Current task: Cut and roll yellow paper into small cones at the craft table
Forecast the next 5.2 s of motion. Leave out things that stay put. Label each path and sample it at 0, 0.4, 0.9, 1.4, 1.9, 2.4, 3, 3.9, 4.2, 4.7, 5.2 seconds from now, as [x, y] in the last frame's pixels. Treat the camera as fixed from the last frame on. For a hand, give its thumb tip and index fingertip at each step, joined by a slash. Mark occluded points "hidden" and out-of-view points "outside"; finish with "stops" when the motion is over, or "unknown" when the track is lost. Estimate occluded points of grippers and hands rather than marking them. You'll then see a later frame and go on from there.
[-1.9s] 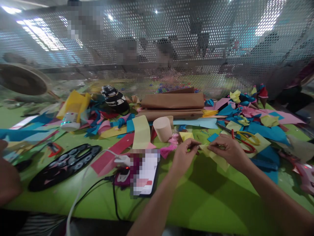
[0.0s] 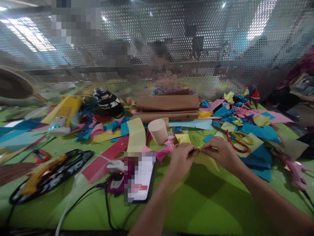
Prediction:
pale yellow paper piece: [203, 157] [202, 155] [200, 145] [201, 146] [202, 149] [198, 143] [199, 144] [196, 140] [197, 139] [205, 140] [207, 147]
left hand: [198, 151]/[198, 153] [195, 148]/[196, 151] [191, 144]/[193, 146] [191, 145]/[193, 146] [197, 151]/[199, 152] [189, 144]/[191, 145] [188, 143]/[190, 143] [191, 145]/[194, 143] [190, 144]/[193, 141] [196, 149]/[200, 145] [195, 148]/[199, 144]
right hand: [202, 148]/[204, 150] [204, 147]/[203, 144] [204, 145]/[204, 134] [202, 148]/[200, 139] [203, 147]/[201, 147] [207, 142]/[209, 136] [200, 149]/[198, 140] [205, 147]/[197, 143] [206, 145]/[205, 141] [205, 145]/[202, 143] [203, 146]/[201, 145]

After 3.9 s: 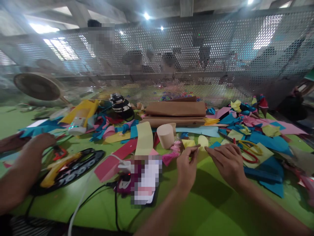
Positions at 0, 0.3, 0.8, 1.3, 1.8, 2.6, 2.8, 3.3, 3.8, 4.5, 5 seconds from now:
pale yellow paper piece: [203, 146] [204, 146] [212, 146] [214, 154] [214, 153] [213, 152] [213, 152] [208, 150] [207, 151] [210, 147] [211, 151]
left hand: [198, 151]/[201, 149] [197, 150]/[200, 147] [202, 155]/[207, 152] [202, 155]/[206, 150] [202, 154]/[205, 153] [201, 154]/[204, 153] [202, 154]/[204, 153] [198, 151]/[200, 149] [201, 153]/[204, 151] [204, 154]/[207, 151] [199, 152]/[203, 147]
right hand: [212, 154]/[204, 149] [212, 151]/[212, 147] [212, 152]/[208, 149] [210, 153]/[207, 152] [210, 154]/[208, 154] [210, 154]/[209, 153] [211, 153]/[211, 152] [214, 148]/[217, 138] [210, 153]/[205, 148] [211, 154]/[206, 152] [217, 144]/[215, 147]

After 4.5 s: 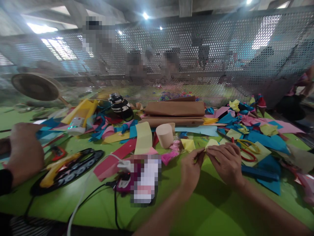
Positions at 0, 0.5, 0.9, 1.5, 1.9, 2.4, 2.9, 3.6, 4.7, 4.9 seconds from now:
pale yellow paper piece: [209, 146] [210, 150] [213, 150] [212, 153] [212, 152] [213, 154] [209, 156] [206, 155] [203, 156] [202, 158]
left hand: [203, 153]/[206, 150] [198, 151]/[202, 146] [201, 153]/[206, 146] [204, 155]/[208, 149] [203, 154]/[207, 148] [206, 155]/[208, 150] [201, 151]/[203, 148] [198, 148]/[199, 148] [196, 148]/[195, 150] [198, 149]/[198, 150]
right hand: [210, 153]/[205, 151] [216, 143]/[214, 146] [210, 150]/[208, 150] [208, 152]/[207, 150] [208, 153]/[207, 150] [207, 154]/[206, 151] [209, 151]/[208, 149] [210, 150]/[210, 142] [217, 148]/[217, 147] [217, 148]/[214, 147]

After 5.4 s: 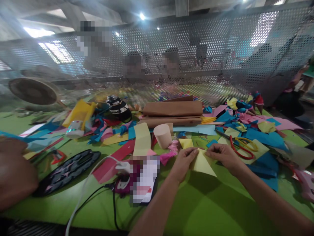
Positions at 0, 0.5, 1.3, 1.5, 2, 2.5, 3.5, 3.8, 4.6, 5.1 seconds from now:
pale yellow paper piece: [202, 163] [201, 162] [199, 160] [199, 160] [201, 161] [199, 160] [194, 154] [193, 153] [198, 158] [198, 157]
left hand: [199, 151]/[201, 151] [199, 151]/[199, 153] [197, 149]/[194, 151] [197, 149]/[195, 151] [199, 150]/[197, 152] [197, 148]/[194, 151] [188, 145]/[187, 145] [187, 144]/[186, 146] [193, 146]/[192, 149] [193, 147]/[194, 152]
right hand: [204, 154]/[208, 156] [203, 156]/[209, 157] [207, 153]/[210, 156] [207, 154]/[211, 155] [206, 155]/[212, 157] [208, 152]/[210, 155] [200, 159]/[197, 160] [207, 152]/[207, 154] [202, 155]/[209, 159] [206, 150]/[206, 150]

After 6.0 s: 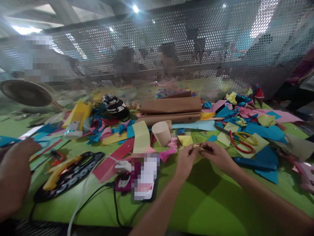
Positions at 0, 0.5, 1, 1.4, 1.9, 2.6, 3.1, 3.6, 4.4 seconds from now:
left hand: [201, 147]/[203, 148] [201, 148]/[204, 147] [199, 147]/[203, 146] [192, 142]/[195, 144] [192, 143]/[195, 142] [198, 147]/[202, 147] [190, 143]/[194, 143] [196, 145]/[199, 147] [201, 154]/[199, 157]
right hand: [201, 152]/[200, 152] [201, 151]/[197, 150] [201, 150]/[200, 151] [205, 146]/[207, 146] [206, 145]/[204, 144] [201, 149]/[203, 152] [206, 146]/[210, 150] [204, 148]/[206, 153] [203, 150]/[204, 150]

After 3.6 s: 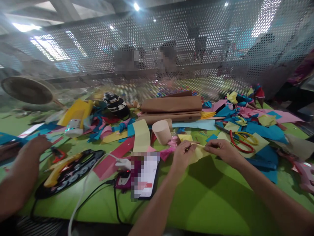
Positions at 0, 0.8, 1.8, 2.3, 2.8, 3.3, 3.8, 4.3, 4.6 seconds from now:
pale yellow paper piece: [199, 151] [201, 150] [196, 149] [197, 149] [203, 154] [208, 162] [198, 149] [198, 151] [196, 153]
left hand: [197, 144]/[199, 146] [201, 153]/[199, 156] [195, 145]/[196, 150] [197, 145]/[198, 147] [202, 150]/[204, 154] [208, 158]/[205, 165] [198, 146]/[199, 149] [198, 148]/[199, 146] [196, 150]/[197, 147]
right hand: [204, 147]/[206, 152] [203, 149]/[204, 149] [203, 147]/[206, 147] [206, 143]/[207, 149] [202, 147]/[205, 150] [210, 138]/[211, 141] [204, 147]/[206, 148] [206, 146]/[204, 143] [208, 147]/[206, 145]

